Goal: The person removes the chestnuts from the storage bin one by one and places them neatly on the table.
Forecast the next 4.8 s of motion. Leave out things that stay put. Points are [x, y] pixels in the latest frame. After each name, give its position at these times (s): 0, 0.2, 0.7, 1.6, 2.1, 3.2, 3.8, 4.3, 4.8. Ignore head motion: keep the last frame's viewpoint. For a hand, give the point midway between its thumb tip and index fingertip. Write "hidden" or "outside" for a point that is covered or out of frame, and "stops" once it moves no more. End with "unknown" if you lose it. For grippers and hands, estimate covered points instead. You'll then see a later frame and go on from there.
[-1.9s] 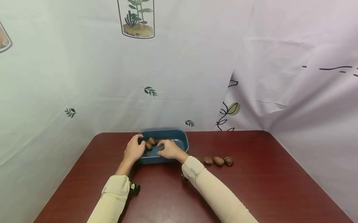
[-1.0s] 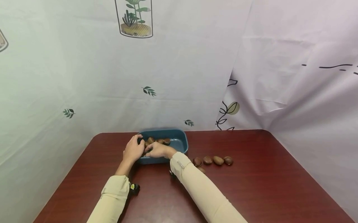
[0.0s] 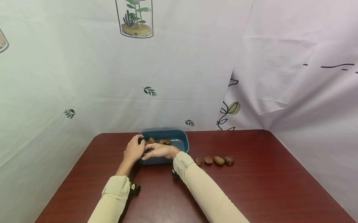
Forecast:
brown chestnut: hidden [147, 152] [154, 149] [195, 159] [208, 165] [210, 172] [210, 171] [212, 167] [212, 167]
right hand: [137, 159] [138, 159] [147, 153] [189, 163] [205, 168] [209, 173] [208, 173] [208, 166] [172, 151]

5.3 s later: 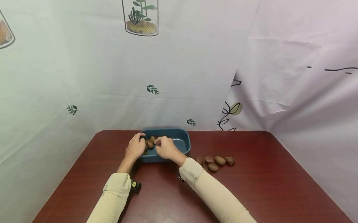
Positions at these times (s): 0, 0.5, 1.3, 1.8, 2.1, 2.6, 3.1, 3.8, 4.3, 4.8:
brown chestnut: hidden hidden hidden hidden [153, 145] [165, 146] [183, 151] [211, 160] [223, 167] [225, 171]
right hand: [152, 147] [141, 155] [138, 156] [141, 150] [146, 149] [160, 148] [180, 151] [209, 161] [222, 169] [225, 173]

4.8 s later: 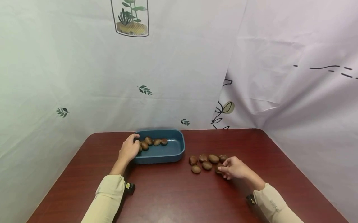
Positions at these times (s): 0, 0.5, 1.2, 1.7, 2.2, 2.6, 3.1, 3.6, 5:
right hand: [219, 171] [216, 171] [217, 166] [187, 157] [160, 145] [157, 142] [158, 141] [155, 144] [157, 144]

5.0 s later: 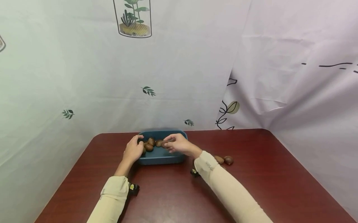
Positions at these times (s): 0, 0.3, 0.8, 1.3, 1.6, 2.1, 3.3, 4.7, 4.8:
brown chestnut: [165, 144] [187, 146] [216, 156] [230, 165] [232, 167] stops
right hand: [161, 145] [183, 147] [213, 157] [229, 167] [231, 169] [229, 170] [202, 156] [157, 142] [157, 142]

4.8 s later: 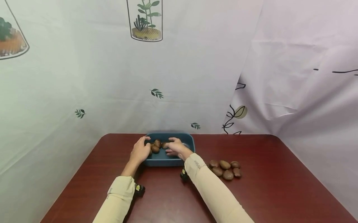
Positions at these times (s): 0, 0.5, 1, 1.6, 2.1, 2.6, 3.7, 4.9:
brown chestnut: [165, 146] [163, 150] [163, 150] [162, 151] [162, 149] [164, 145] [191, 157] [208, 184]
right hand: [163, 144] [161, 148] [158, 150] [157, 153] [156, 153] [157, 148] [186, 159] [204, 187]

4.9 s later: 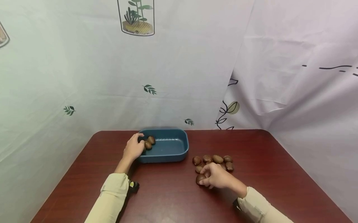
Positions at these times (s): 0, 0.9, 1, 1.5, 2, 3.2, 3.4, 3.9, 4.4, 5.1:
right hand: [198, 182] [200, 181] [200, 178] [189, 166] [167, 152] [148, 144] [147, 144] [141, 154] [142, 155] [147, 145]

